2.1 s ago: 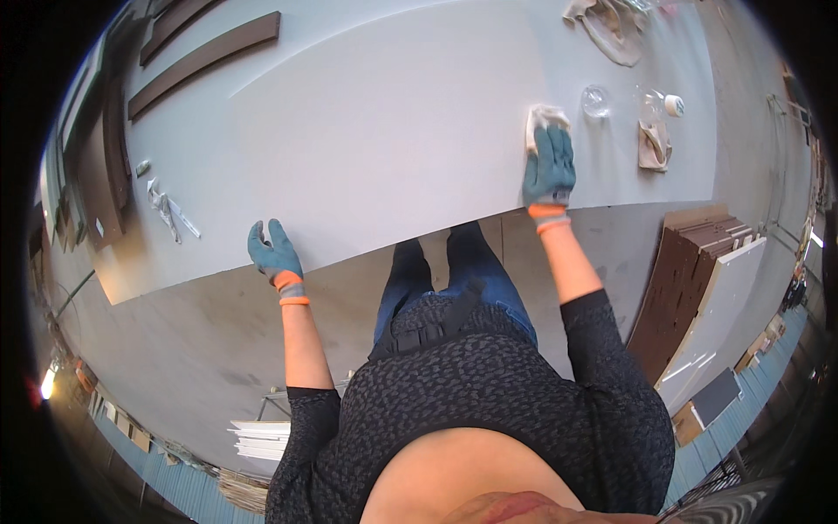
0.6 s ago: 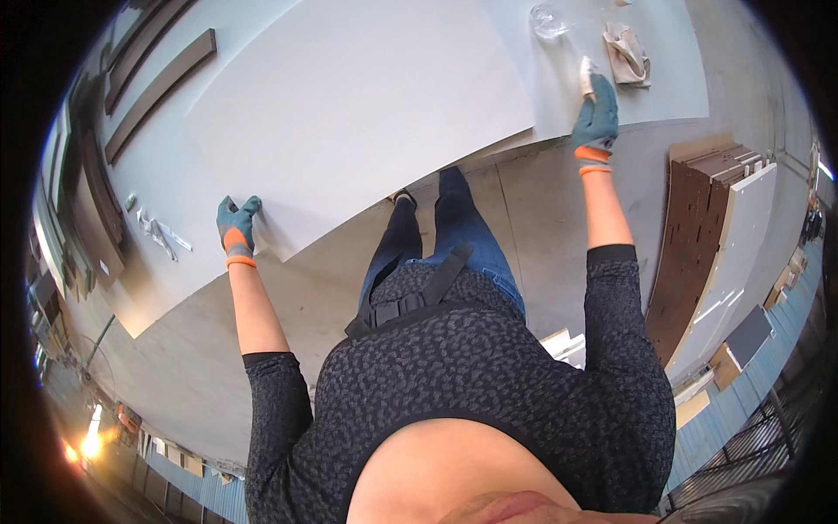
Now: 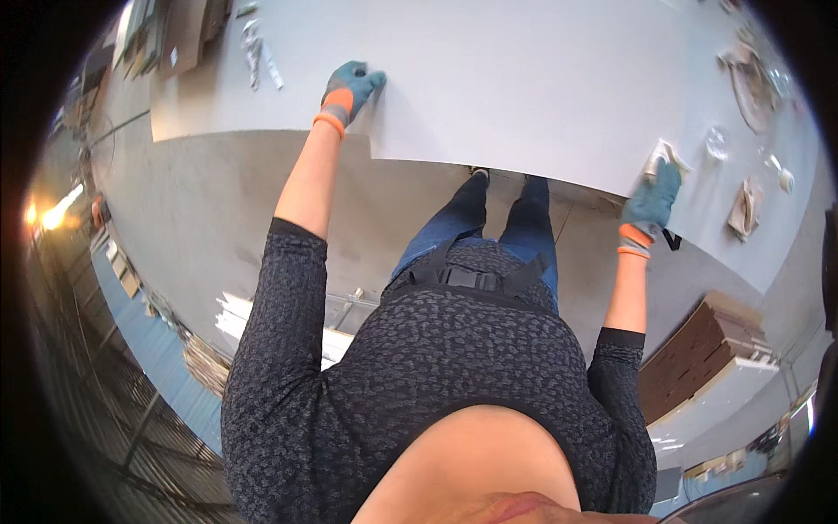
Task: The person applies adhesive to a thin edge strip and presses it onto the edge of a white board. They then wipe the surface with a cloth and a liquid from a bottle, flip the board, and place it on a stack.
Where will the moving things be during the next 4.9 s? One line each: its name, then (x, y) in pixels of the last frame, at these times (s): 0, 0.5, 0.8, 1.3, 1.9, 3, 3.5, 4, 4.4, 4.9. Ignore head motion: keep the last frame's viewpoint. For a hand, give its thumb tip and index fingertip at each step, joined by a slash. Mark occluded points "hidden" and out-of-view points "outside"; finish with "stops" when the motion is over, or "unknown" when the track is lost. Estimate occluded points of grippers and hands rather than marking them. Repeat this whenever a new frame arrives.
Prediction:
white board with hinge holes: (511, 79) (530, 89) (522, 67) (512, 65) (520, 63) (522, 63) (537, 71) (519, 125) (514, 120) (508, 52)
white wiping cloth: (663, 160) (441, 77) (411, 130) outside (701, 31) (645, 138) (715, 207) stops
left hand: (383, 77)/(366, 70) (389, 65)/(386, 68) (390, 68)/(388, 73) (387, 73)/(388, 80) (379, 77)/(381, 81) (371, 75)/(371, 75) (370, 64)/(362, 78) (368, 84)/(356, 102) (370, 46)/(366, 65) (195, 27)/(228, 3)
right hand: (654, 181)/(666, 162) (445, 123)/(423, 102) (432, 147)/(404, 139) outside (695, 34)/(703, 25) (669, 153)/(668, 135) (669, 173)/(682, 171) (623, 218)/(613, 237) (636, 214)/(621, 220) (695, 198)/(674, 186)

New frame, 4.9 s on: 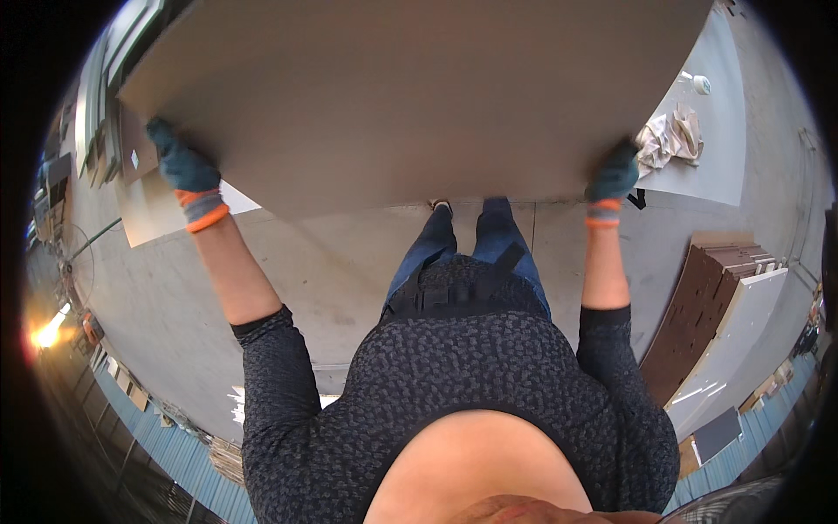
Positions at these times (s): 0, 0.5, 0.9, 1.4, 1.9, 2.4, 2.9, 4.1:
white board with hinge holes: (419, 85) (417, 60) (434, 134) (439, 235) (454, 253) (451, 215) (450, 202) (448, 179)
left hand: (156, 126)/(178, 100) (120, 188)/(137, 122) (175, 210)/(186, 163) (233, 293)/(245, 252) (281, 278)/(303, 255) (318, 243)/(336, 240) (325, 242)/(340, 241) (323, 232)/(344, 226)
right hand: (628, 145)/(607, 144) (621, 90)/(629, 80) (611, 118)/(621, 101) (639, 191)/(619, 179) (619, 192)/(600, 188) (589, 184)/(584, 172) (399, 294)/(411, 249) (367, 324)/(358, 294)

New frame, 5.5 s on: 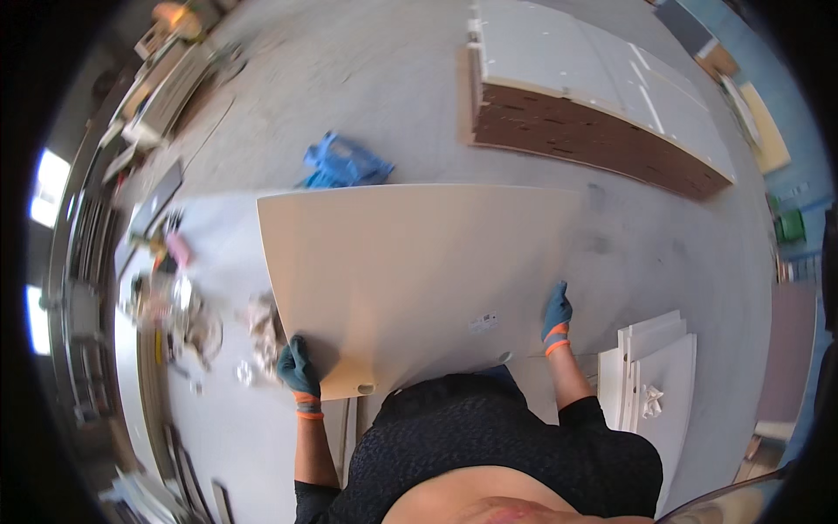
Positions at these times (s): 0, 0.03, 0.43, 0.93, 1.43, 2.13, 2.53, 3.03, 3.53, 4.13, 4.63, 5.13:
white board with hinge holes: (419, 278) (429, 264) (457, 143) (428, 49) (410, 1) outside outside outside outside (584, 8) (607, 34) (614, 48)
left hand: (297, 342)/(310, 357) (300, 319)/(313, 333) (335, 172)/(344, 192) (339, 58)/(344, 71) (344, 4)/(347, 15) outside outside outside outside (601, 4)/(598, 5) (629, 39)/(626, 41) (637, 58)/(635, 60)
right hand: (562, 281)/(549, 286) (566, 274)/(554, 281) (566, 163)/(560, 182) (522, 68)/(514, 81) (481, 11)/(477, 21) outside outside outside outside (558, 5)/(555, 9) (574, 23)/(571, 21) (583, 34)/(580, 31)

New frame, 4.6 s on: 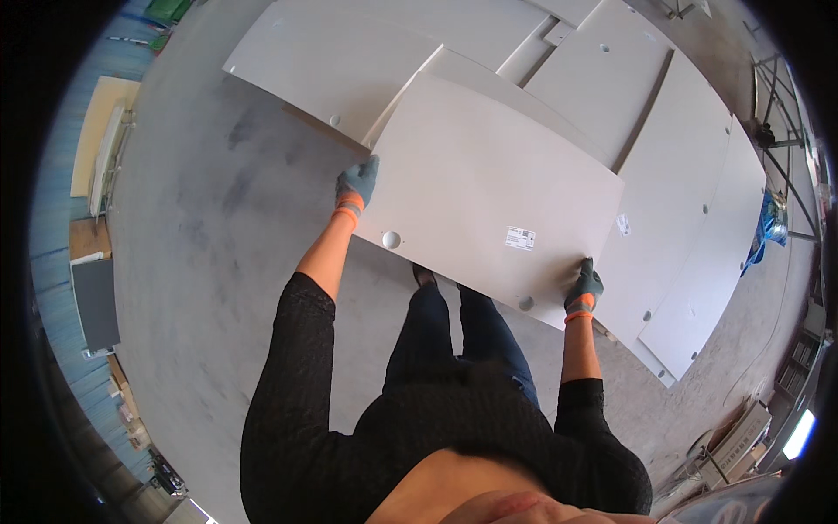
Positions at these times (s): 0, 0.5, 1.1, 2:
white board with hinge holes: (487, 190) (489, 149) (480, 150) (480, 153)
left hand: (376, 156)/(369, 172) (402, 107)/(394, 120) (389, 148)/(362, 148) (387, 167)/(391, 175)
right hand: (590, 254)/(581, 269) (580, 216)/(571, 233) (578, 219)/(572, 234) (568, 219)/(571, 234)

